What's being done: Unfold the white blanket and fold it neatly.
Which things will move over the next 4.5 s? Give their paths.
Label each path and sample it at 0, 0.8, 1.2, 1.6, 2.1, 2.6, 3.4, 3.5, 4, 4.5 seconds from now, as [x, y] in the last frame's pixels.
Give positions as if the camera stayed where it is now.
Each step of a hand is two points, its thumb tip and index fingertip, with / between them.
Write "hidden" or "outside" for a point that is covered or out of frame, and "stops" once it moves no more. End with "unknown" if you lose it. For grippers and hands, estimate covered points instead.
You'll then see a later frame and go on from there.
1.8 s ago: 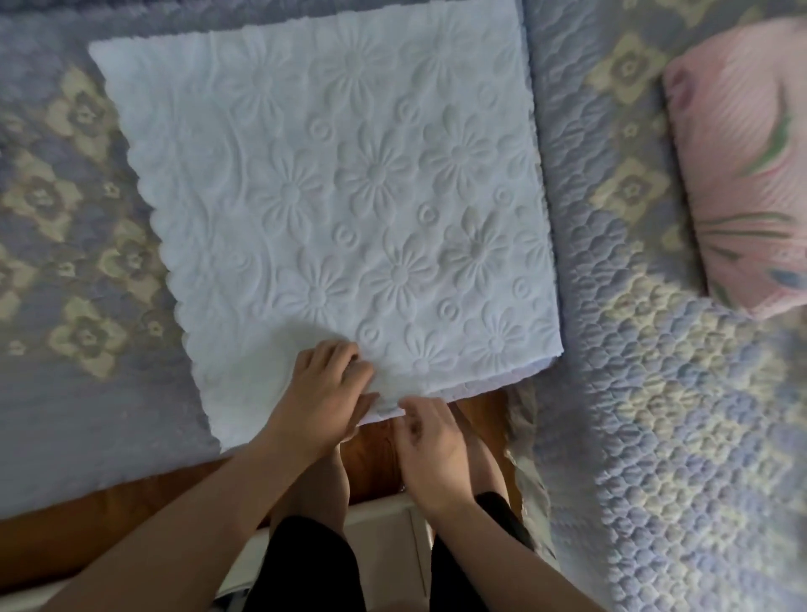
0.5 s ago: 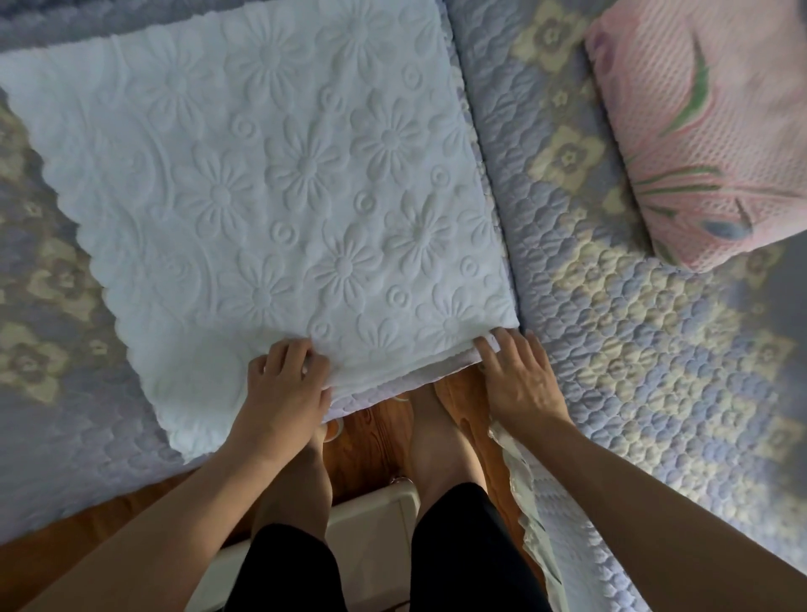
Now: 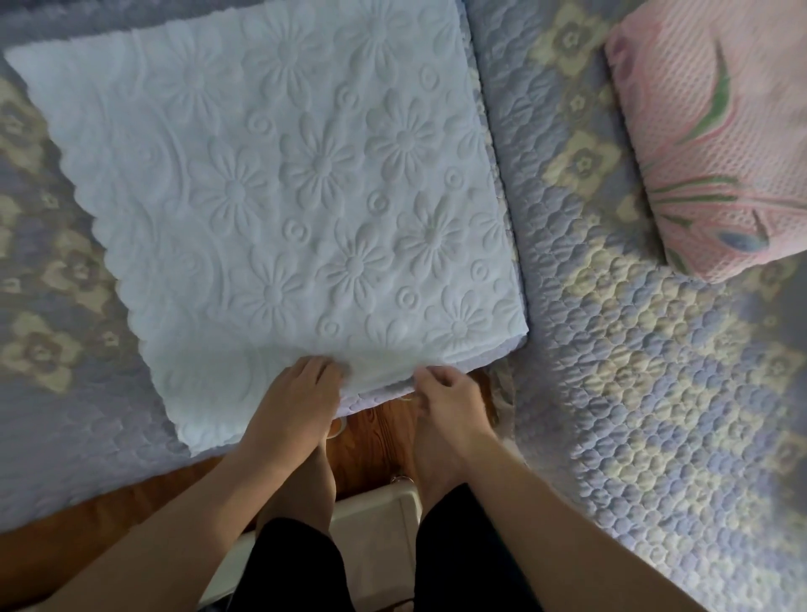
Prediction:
white floral blanket: [300, 208] [304, 206] [299, 205] [297, 209] [306, 207] [311, 215] [270, 141] [265, 131] [269, 123] [264, 109]
left hand: [321, 431]/[335, 386] [319, 404]/[324, 393] [302, 411]/[321, 391] [300, 408]/[318, 402] [317, 424]/[323, 397] [218, 417]/[214, 415] [50, 115]/[58, 147] [34, 94]/[45, 120] [28, 63]/[6, 78] [187, 60]/[187, 45]
right hand: [413, 373]/[414, 376] [421, 357]/[426, 361] [433, 339]/[437, 362] [489, 319]/[494, 325] [513, 315]/[512, 327] [503, 328]/[501, 323] [440, 42]/[446, 48] [459, 4]/[464, 15] [455, 1]/[462, 9] [304, 39]/[303, 27]

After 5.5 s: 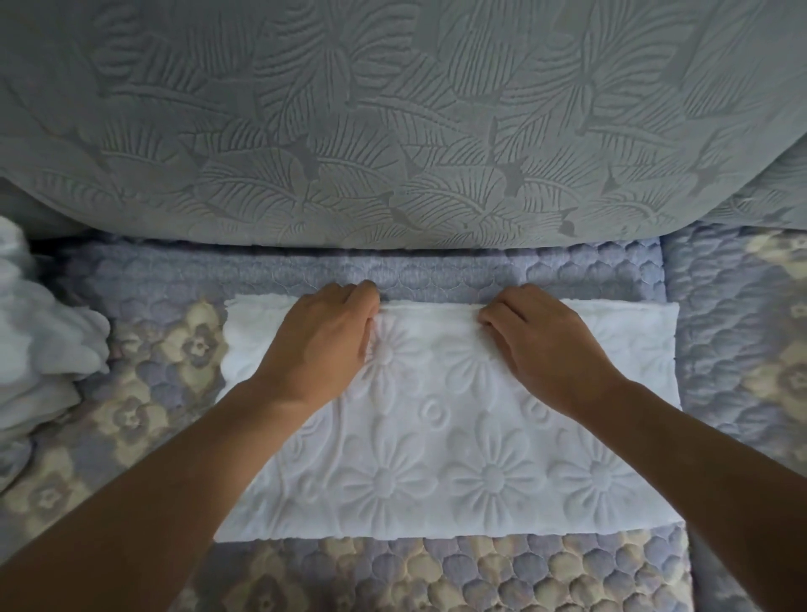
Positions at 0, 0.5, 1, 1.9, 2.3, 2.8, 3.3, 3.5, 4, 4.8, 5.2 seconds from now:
white floral blanket: [444, 419] [446, 418] [447, 418] [440, 416] [450, 418] [453, 423] [440, 426] [448, 428] [643, 442] [610, 415] [606, 421]
left hand: [356, 322]/[362, 321] [363, 337]/[380, 332] [364, 337]/[392, 320] [448, 391]/[451, 332] [454, 388]/[456, 326] [242, 378]/[204, 345] [279, 393]/[261, 395] [288, 431]/[292, 411] [767, 470]/[712, 364] [582, 459]/[559, 392] [519, 453]/[483, 426]
right hand: [491, 315]/[490, 316] [507, 321]/[485, 305] [479, 316]/[476, 305] [615, 305]/[607, 297] [514, 357]/[539, 307] [528, 367]/[556, 305] [444, 386]/[461, 330] [419, 381]/[443, 334] [702, 350]/[659, 339] [606, 383]/[633, 330] [642, 388]/[686, 351]

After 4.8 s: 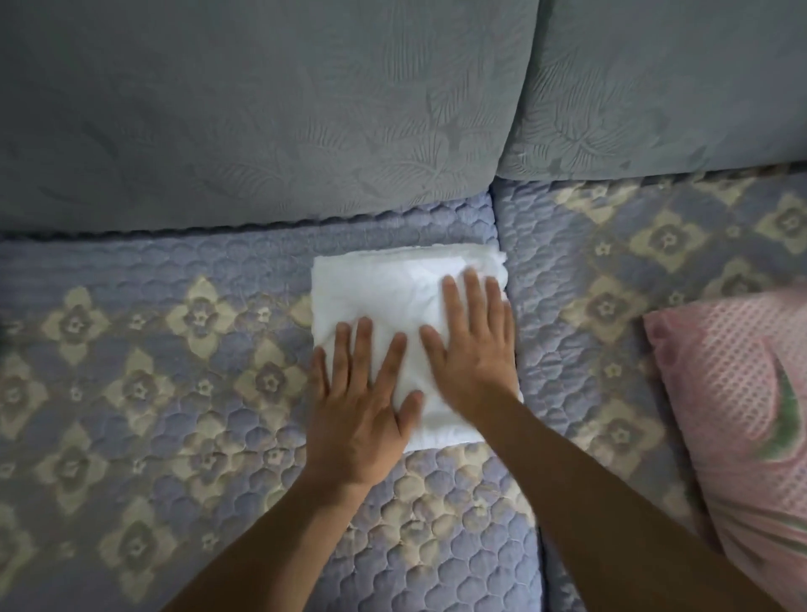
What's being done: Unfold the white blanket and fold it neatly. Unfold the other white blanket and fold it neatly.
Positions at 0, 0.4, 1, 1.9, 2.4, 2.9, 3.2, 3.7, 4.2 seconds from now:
white floral blanket: [414, 343] [409, 348] [327, 478] hidden outside outside outside outside outside
left hand: [413, 390]/[391, 334] [344, 384]/[321, 368] [219, 489]/[258, 501] unknown
right hand: [427, 322]/[450, 276] [466, 326]/[513, 293] [388, 524]/[377, 504] unknown

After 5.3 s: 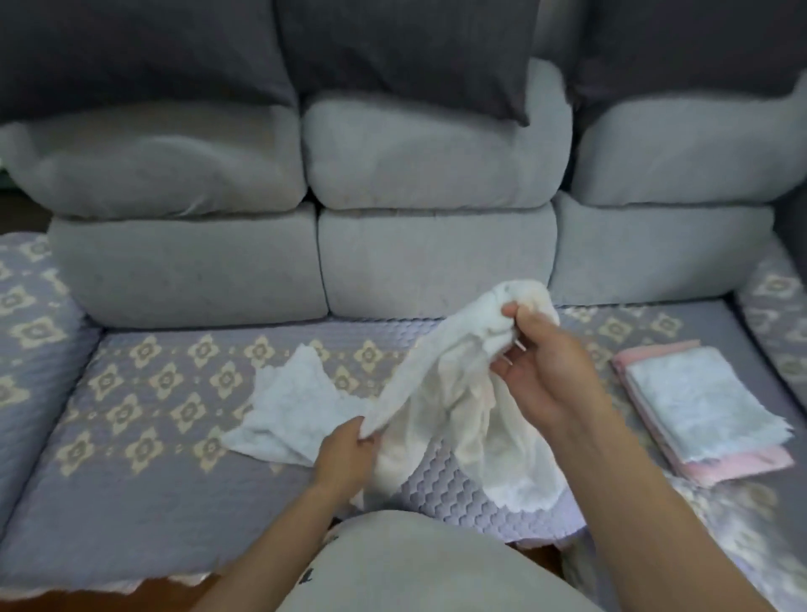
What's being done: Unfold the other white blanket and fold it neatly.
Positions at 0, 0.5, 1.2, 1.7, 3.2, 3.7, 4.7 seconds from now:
white floral blanket: [422, 397] [386, 386] [403, 420] [414, 370] outside outside [265, 418]
left hand: [374, 433]/[378, 428] [334, 247]/[359, 276] [397, 216]/[414, 254] [304, 312]/[303, 305] unknown
right hand: [514, 313]/[502, 311] [456, 332]/[466, 278] [388, 375]/[391, 317] [695, 214]/[670, 211] unknown

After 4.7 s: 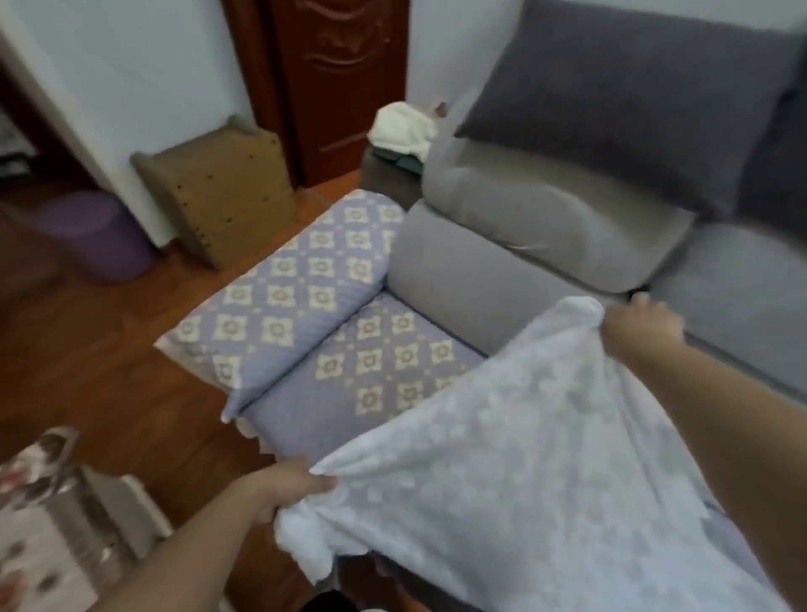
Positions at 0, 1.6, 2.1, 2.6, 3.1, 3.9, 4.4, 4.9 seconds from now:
white floral blanket: [536, 486] [540, 391] [540, 391] [509, 380] [616, 450] [721, 573] [734, 604] [698, 599]
left hand: [343, 489]/[330, 486] [453, 530]/[448, 510] [493, 541]/[495, 525] [641, 578]/[662, 570] outside/[708, 514] outside outside outside
right hand: [615, 330]/[615, 322] [572, 533]/[569, 544] [626, 586]/[623, 585] [617, 578]/[607, 568] outside outside outside outside

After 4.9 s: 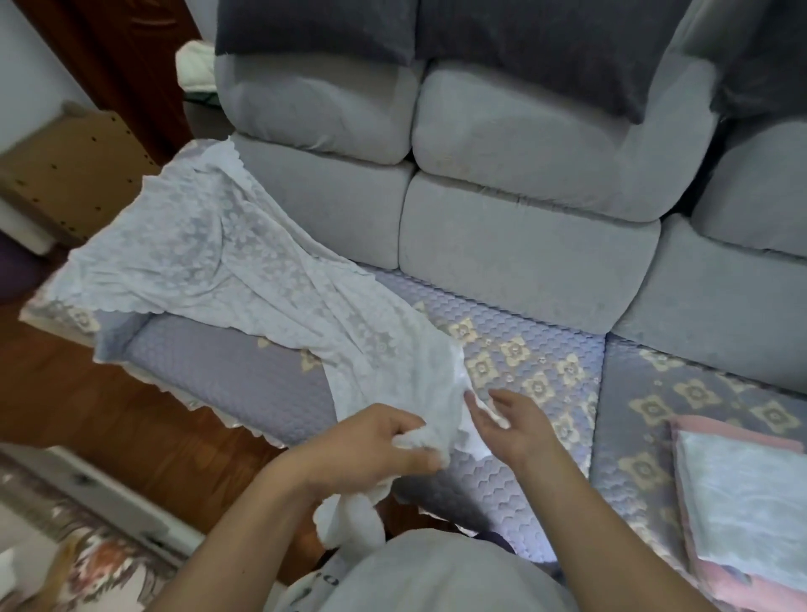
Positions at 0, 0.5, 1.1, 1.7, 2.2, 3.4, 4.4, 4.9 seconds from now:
white floral blanket: [296, 297] [262, 314] [258, 318] [314, 312] [405, 325] [534, 312] [518, 352] [444, 377]
left hand: [445, 451]/[424, 468] [287, 455]/[308, 463] [255, 454]/[269, 447] [475, 440]/[472, 403] [485, 484]/[472, 485] [744, 413]/[730, 399] [555, 428]/[552, 442] [437, 519]/[448, 521]
right hand: [480, 392]/[479, 392] [427, 421]/[429, 423] [386, 371]/[370, 370] [475, 438]/[460, 431] [722, 196]/[710, 198] [765, 322]/[731, 334] outside unknown

